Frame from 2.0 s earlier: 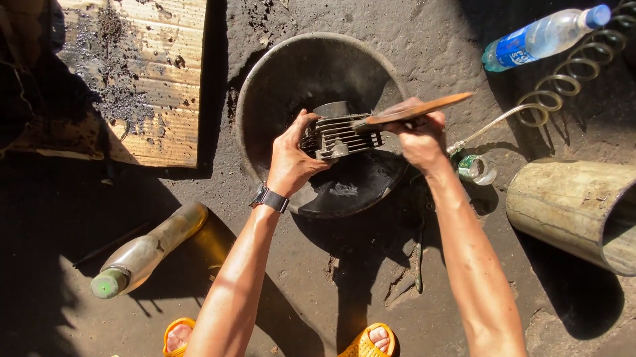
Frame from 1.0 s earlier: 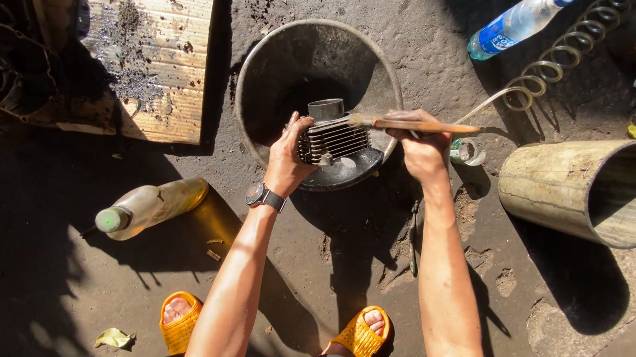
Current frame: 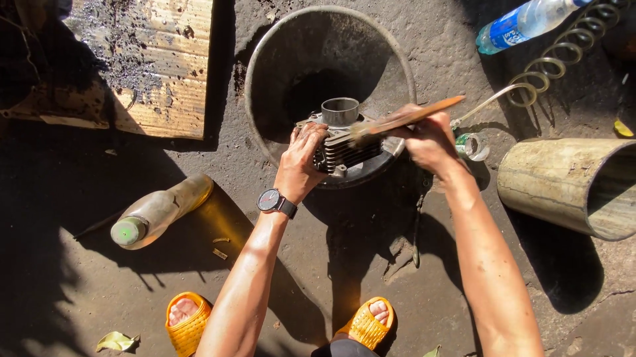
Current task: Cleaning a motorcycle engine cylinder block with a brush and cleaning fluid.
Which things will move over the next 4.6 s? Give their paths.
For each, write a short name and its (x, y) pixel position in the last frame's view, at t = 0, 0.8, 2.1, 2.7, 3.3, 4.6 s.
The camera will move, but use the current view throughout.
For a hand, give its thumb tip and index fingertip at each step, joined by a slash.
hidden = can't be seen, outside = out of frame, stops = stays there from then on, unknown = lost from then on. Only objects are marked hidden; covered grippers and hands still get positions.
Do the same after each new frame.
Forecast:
finned metal engine cylinder block: (343, 141) (346, 143) (343, 128) (342, 126) (348, 130) (348, 129)
wooden-handled paintbrush: (402, 119) (375, 134) (391, 121) (344, 124) (398, 118) (448, 128)
left hand: (334, 167)/(327, 131) (340, 166)/(332, 127) (336, 155)/(326, 108) stops
right hand: (403, 145)/(378, 128) (375, 135)/(373, 130) (372, 123)/(367, 123) (337, 126)/(336, 124) (386, 133)/(384, 128) (417, 136)/(427, 122)

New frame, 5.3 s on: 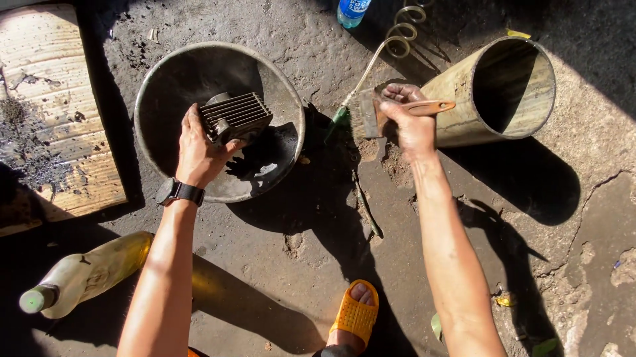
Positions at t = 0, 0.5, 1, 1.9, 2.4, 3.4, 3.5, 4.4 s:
finned metal engine cylinder block: (235, 117) (233, 120) (230, 119) (230, 119) (230, 119) (212, 101) (213, 99) (208, 101)
wooden-handled paintbrush: (397, 110) (396, 99) (404, 97) (390, 117) (387, 106) (237, 79) (243, 73) (215, 71)
small cut-off plastic bottle cup with green label: (369, 106) (369, 106) (369, 106) (368, 120) (363, 126) (351, 92) stops
left hand: (241, 141)/(192, 101) (228, 134)/(202, 104) (336, 121)/(321, 87) (345, 140)/(362, 105) (362, 136)/(355, 109) (208, 125)/(177, 78) (213, 119)/(181, 76) (214, 120)/(183, 79)
right hand: (384, 104)/(388, 94) (393, 107)/(396, 99) (400, 101)/(407, 112) (389, 120)/(391, 117) (390, 109)/(392, 113) (235, 76)/(244, 84) (239, 80)/(245, 86) (220, 72)/(217, 82)

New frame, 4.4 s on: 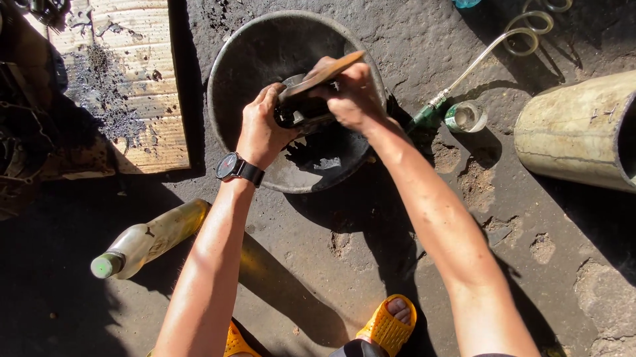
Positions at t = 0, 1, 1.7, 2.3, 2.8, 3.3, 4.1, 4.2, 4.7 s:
wooden-handled paintbrush: (318, 79) (347, 83) (330, 146) (355, 115) (345, 108) (328, 120) (336, 118) (354, 102) (357, 109)
left hand: (306, 127)/(284, 82) (305, 126)/(286, 83) (293, 114)/(277, 72) (292, 118)/(275, 72) (293, 114)/(272, 75) (291, 114)/(267, 76) (295, 116)/(269, 79) (291, 117)/(267, 80) (290, 119)/(267, 80)
right hand: (323, 82)/(317, 90) (340, 84)/(338, 92) (330, 133)/(328, 126) (348, 115)/(343, 107) (335, 100)/(340, 106) (323, 105)/(327, 102) (327, 105)/(330, 101) (333, 100)/(336, 102) (328, 112)/(333, 115)

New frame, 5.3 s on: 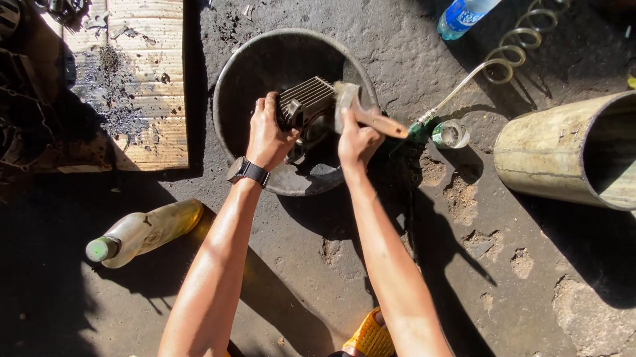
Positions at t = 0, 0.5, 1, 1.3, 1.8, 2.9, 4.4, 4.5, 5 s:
wooden-handled paintbrush: (366, 115) (363, 122) (355, 125) (345, 127) (355, 140) (375, 119) (460, 114) (478, 113) (358, 138)
left hand: (294, 132)/(274, 91) (297, 133)/(275, 91) (292, 132)/(274, 92) (294, 133)/(274, 91) (303, 137)/(278, 94) (299, 136)/(278, 92) (301, 124)/(289, 97) stops
right hand: (346, 111)/(344, 122) (337, 117)/(340, 118) (335, 120)/(335, 125) (326, 124)/(332, 127) (331, 137)/(339, 135) (359, 112)/(363, 129) (471, 125)/(460, 118) (481, 129)/(479, 121) (359, 143)/(346, 131)

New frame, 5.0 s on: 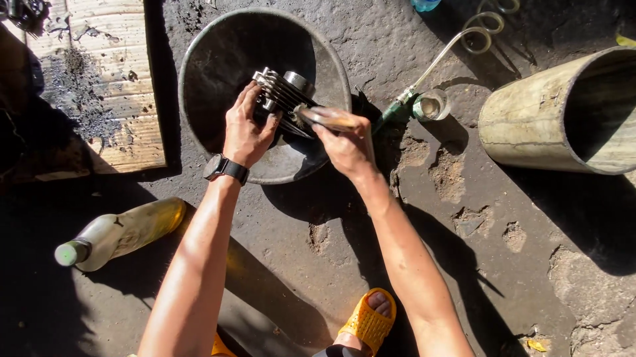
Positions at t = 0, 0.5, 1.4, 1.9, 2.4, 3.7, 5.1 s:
wooden-handled paintbrush: (326, 118) (312, 115) (318, 112) (295, 90) (327, 112) (320, 129) (340, 110)
right hand: (327, 124)/(314, 113) (302, 113)/(299, 106) (302, 116)/(304, 111) (288, 97)/(289, 92) (311, 120)/(313, 119) (314, 133)/(315, 134) (321, 108)/(321, 108)

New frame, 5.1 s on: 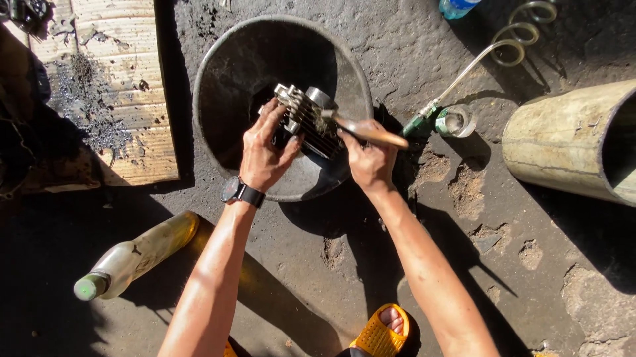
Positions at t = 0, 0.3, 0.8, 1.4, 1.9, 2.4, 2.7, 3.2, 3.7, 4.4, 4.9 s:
finned metal engine cylinder block: (309, 119) (308, 121) (306, 120) (308, 130) (321, 142) (303, 123) (297, 124) (298, 122) (282, 109) (275, 137) (283, 133)
wooden-handled paintbrush: (363, 130) (348, 116) (355, 130) (371, 153) (409, 183) (407, 184) (407, 190) (409, 195) (523, 149) (489, 103) (291, 88)
left hand: (297, 138)/(283, 103) (298, 138)/(283, 103) (298, 139)/(284, 102) (300, 146)/(285, 111) (317, 155)/(318, 109) (327, 148)/(342, 123) (312, 140)/(330, 113) (317, 136)/(333, 111) (274, 103)/(241, 89) (266, 136)/(250, 130) (272, 137)/(241, 123)
right hand: (343, 128)/(343, 127) (334, 117)/(336, 120) (336, 119)/(332, 116) (354, 152)/(352, 148) (385, 179)/(389, 175) (389, 183)/(389, 198) (388, 188)/(387, 202) (392, 196)/(390, 199) (502, 148)/(497, 156) (482, 120)/(492, 130) (298, 94)/(292, 93)

